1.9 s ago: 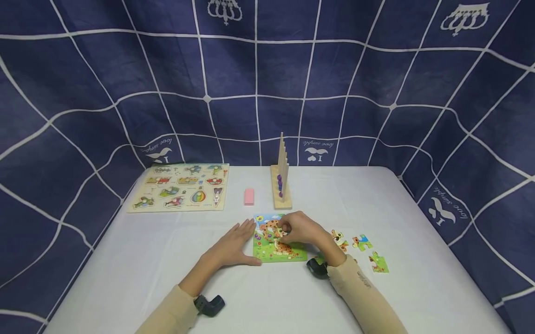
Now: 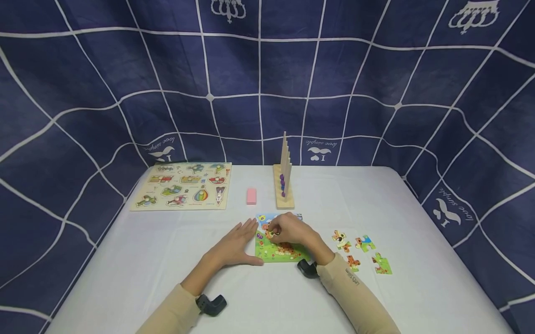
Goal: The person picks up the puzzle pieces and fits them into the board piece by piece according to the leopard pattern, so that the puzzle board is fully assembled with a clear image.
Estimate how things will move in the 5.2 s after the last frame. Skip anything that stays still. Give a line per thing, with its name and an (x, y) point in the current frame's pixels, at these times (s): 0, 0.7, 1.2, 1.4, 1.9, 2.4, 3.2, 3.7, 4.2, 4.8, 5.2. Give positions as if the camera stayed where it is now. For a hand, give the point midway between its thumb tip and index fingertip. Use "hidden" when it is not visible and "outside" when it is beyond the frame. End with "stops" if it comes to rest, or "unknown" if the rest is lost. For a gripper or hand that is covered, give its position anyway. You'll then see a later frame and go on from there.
right hand: (267, 240) (267, 239) (267, 239) (267, 239) (267, 239) (267, 240) (267, 240) (267, 240) (267, 240) (284, 239) (307, 241)

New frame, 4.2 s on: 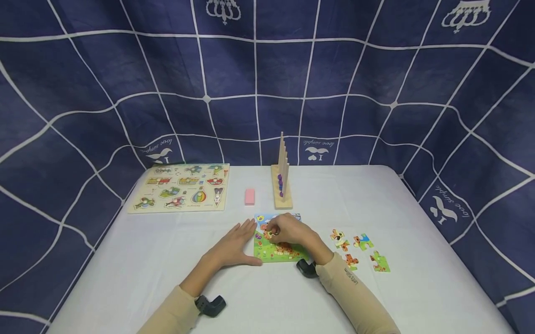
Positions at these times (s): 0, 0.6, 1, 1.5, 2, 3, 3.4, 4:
right hand: (265, 240) (282, 239) (305, 240) (331, 244) (340, 244) (343, 245) (343, 245) (339, 242)

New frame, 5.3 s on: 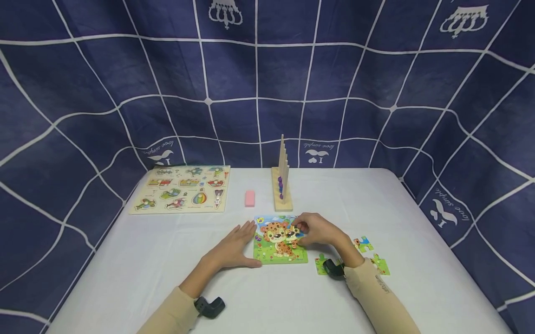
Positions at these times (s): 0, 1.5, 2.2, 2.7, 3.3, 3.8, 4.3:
leopard face puzzle piece: (293, 235) (279, 236) stops
right hand: (293, 239) (278, 240) (277, 240) (277, 240) (279, 241) (290, 243) (309, 244)

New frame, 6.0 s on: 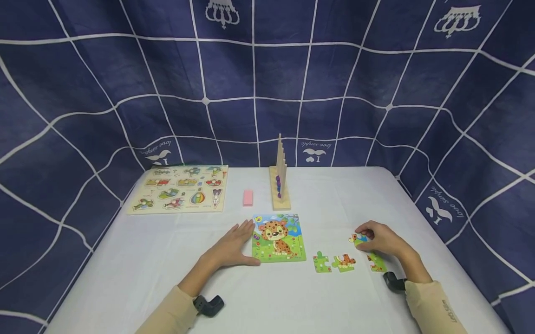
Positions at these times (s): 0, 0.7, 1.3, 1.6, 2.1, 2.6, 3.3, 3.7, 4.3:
blue and green puzzle piece: (359, 239) (359, 241) (359, 241) (359, 241) (360, 241) (345, 237) (305, 231) (294, 232) (292, 234)
right hand: (357, 244) (364, 247) (363, 248) (364, 249) (363, 247) (350, 244) (310, 236) (298, 238) (293, 239)

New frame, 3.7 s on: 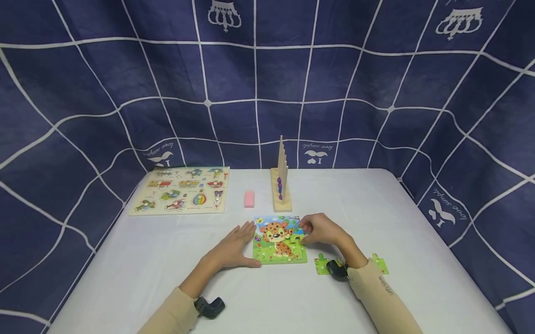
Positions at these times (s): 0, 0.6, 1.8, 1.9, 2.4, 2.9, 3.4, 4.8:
right hand: (299, 240) (294, 241) (293, 242) (293, 242) (295, 241) (301, 243) (311, 251) (323, 271)

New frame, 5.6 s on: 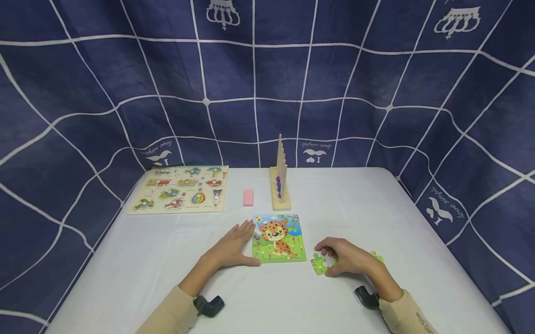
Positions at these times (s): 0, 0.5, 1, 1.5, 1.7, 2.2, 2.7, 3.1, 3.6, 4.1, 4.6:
green grass corner puzzle piece: (319, 264) (320, 265) (320, 264) (318, 259) (316, 257) (284, 251) (266, 251) (263, 252) stops
right hand: (320, 267) (321, 269) (322, 269) (318, 265) (315, 262) (284, 255) (266, 253) (263, 252) stops

